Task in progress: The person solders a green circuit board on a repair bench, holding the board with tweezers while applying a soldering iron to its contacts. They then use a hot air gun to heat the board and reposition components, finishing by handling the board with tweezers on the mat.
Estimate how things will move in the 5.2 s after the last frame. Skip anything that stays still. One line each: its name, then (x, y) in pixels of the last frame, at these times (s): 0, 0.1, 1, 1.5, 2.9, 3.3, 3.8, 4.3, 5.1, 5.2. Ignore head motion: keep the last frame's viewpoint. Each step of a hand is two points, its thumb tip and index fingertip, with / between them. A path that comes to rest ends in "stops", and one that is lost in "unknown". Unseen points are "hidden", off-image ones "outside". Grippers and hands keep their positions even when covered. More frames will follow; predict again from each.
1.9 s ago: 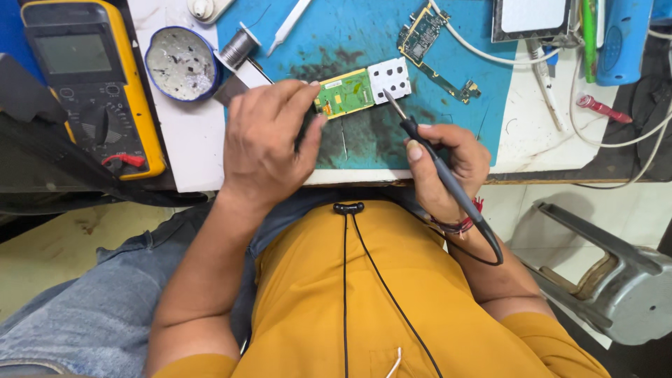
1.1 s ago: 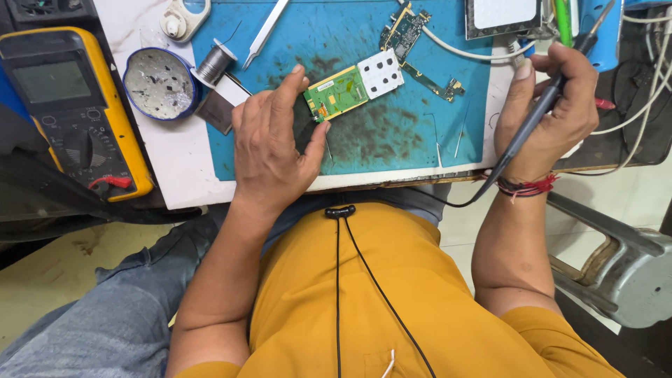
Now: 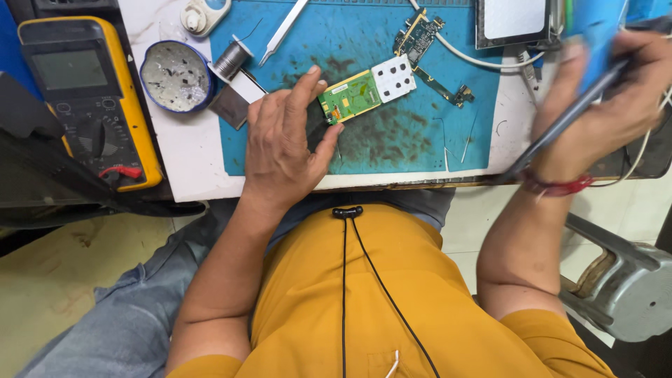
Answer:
grey and black soldering iron: (583, 103) (514, 114) (430, 103) (439, 122) (394, 186) (392, 189) (392, 187) stops
blue handheld tool with brass tip: (598, 31) (500, 46) (392, 55) (381, 77) stops
metal tweezers: (286, 25) (286, 25) (269, 29) (260, 31) (275, 71) (279, 78) (276, 79) stops
left hand: (335, 129)/(311, 69) (337, 129)/(312, 67) (275, 27)/(279, 16) (275, 61)/(259, 44) (314, 99)/(302, 81) (318, 98)/(308, 87) stops
right hand: (572, 64)/(611, 48) (492, 84)/(524, 77) (397, 91)/(428, 63) (390, 116)/(434, 89) (369, 163)/(377, 152) (368, 166)/(374, 158) (364, 165)/(367, 151) stops

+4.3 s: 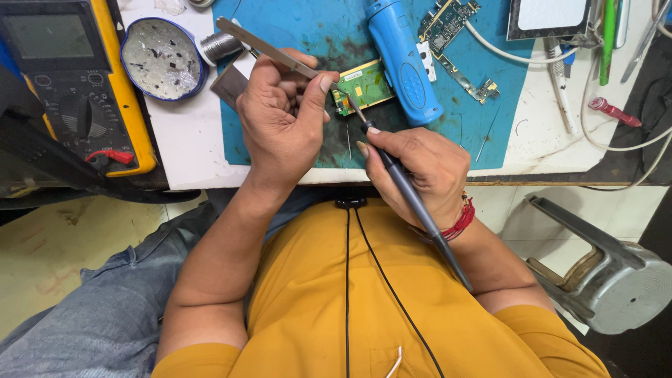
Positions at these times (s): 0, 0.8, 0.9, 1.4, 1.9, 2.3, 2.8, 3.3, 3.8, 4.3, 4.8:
metal tweezers: (280, 56) (279, 59) (279, 60) (279, 61) (280, 63) (278, 65) (278, 65) (277, 65) stops

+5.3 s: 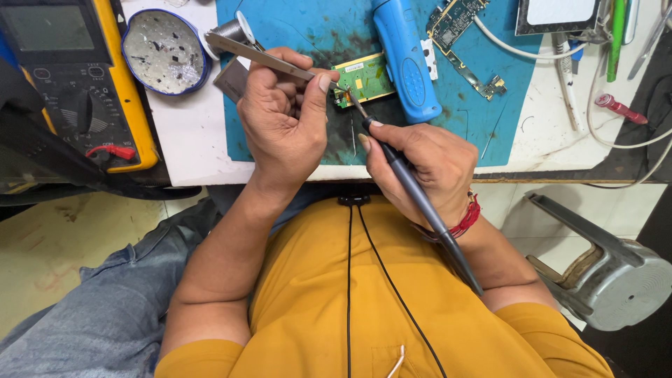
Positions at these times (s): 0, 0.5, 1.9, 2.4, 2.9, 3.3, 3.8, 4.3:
metal tweezers: (273, 62) (273, 65) (270, 70) (272, 69) (267, 73) stops

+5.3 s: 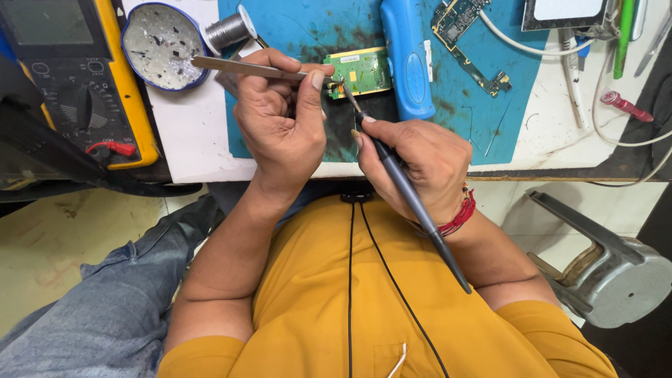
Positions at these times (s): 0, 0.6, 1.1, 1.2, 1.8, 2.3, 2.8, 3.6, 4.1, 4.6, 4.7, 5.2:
grey and black soldering iron: (394, 169) (400, 162) (404, 167) (417, 170) (399, 107) (421, 100) (440, 127) (425, 170) (421, 171) stops
blue handheld tool with brass tip: (406, 57) (406, 57) (406, 57) (406, 57) (406, 32) (430, 29) (440, 36) stops
left hand: (316, 76)/(293, 64) (317, 74)/(294, 68) (317, 74)/(294, 68) (318, 73)/(293, 64) (310, 72)/(285, 63) (318, 75)/(295, 62) (323, 80)/(301, 66) (324, 82)/(302, 71) (322, 83)/(300, 68) (324, 85)/(302, 76) stops
right hand: (361, 135)/(368, 122) (363, 129)/(371, 115) (368, 133)/(376, 123) (377, 127)/(385, 113) (378, 94)/(386, 62) (402, 83)/(410, 52) (409, 138)/(447, 85) (393, 142)/(403, 135) (390, 139)/(400, 135) stops

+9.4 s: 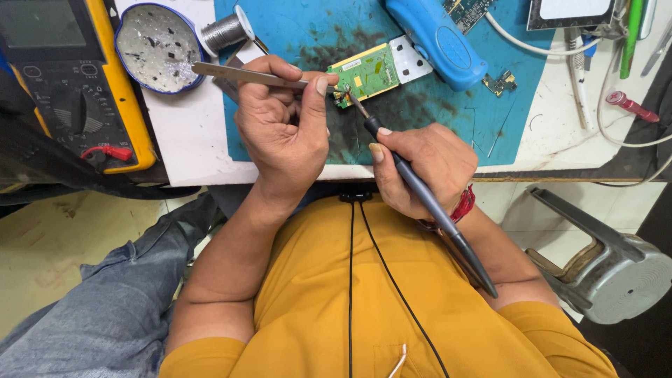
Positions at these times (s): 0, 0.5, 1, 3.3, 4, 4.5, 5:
green circuit board with white keypad: (380, 69) (380, 69) (379, 68) (380, 31) stops
metal tweezers: (265, 79) (265, 78) (264, 76) (248, 165) (283, 169) (318, 139) (466, 115)
left hand: (320, 81)/(295, 75) (319, 80)/(294, 74) (318, 76)/(293, 68) (295, 153)/(285, 131) (324, 166)/(315, 140) (341, 155)/(324, 153) (78, 87)/(23, 88)

